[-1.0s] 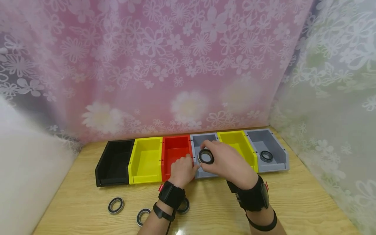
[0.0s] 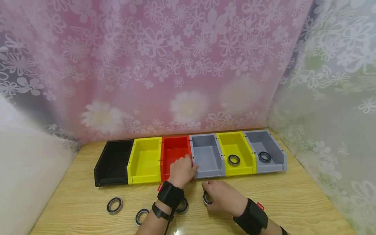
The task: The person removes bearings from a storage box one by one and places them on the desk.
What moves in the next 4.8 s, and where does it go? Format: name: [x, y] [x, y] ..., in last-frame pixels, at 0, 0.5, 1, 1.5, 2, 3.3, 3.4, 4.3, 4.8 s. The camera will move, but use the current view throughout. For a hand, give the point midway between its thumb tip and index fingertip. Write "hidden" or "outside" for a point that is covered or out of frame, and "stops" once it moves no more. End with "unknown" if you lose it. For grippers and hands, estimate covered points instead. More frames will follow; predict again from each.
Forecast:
left hand: [196, 166] [197, 165] [196, 165] [195, 164] [195, 164] [195, 166] [195, 166] [227, 160] [227, 165]
right hand: [209, 201] [209, 203] [209, 201] [210, 202] [205, 197] [225, 144] [225, 145] [231, 144] [231, 144]

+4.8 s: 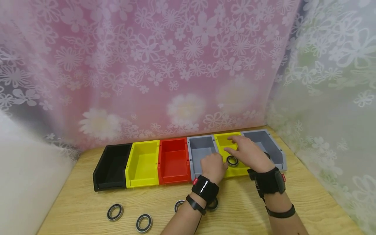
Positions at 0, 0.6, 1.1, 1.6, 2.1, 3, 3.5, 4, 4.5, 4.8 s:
black and silver ball bearing: [233, 161] [233, 161] [230, 158] [229, 159] [228, 159] [234, 152] [236, 160] [240, 185] [241, 193] [240, 194]
right hand: [229, 144] [230, 154] [229, 161] [229, 163] [229, 162] [232, 154] [234, 162] [239, 188] [242, 195] [242, 196]

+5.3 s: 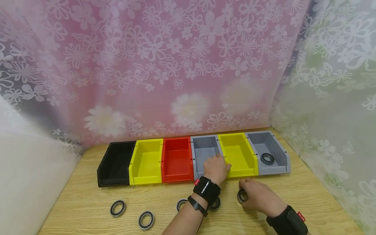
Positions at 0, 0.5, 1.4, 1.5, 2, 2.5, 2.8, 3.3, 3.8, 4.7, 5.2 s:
left hand: [227, 162] [227, 163] [227, 163] [227, 163] [227, 163] [228, 165] [233, 158] [253, 155] [261, 161] stops
right hand: [245, 198] [242, 195] [231, 141] [232, 140] [238, 138] [261, 134] [266, 134] [267, 135] [264, 136] [260, 150] [262, 156]

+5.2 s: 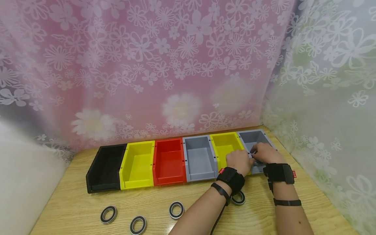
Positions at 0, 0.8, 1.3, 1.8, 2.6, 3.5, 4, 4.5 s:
black and silver ball bearing: [254, 153] [256, 153] [255, 154] [255, 154] [255, 151] [260, 145] [264, 152] [263, 177]
right hand: [254, 154] [256, 154] [256, 156] [256, 157] [257, 152] [257, 146] [260, 154] [263, 178]

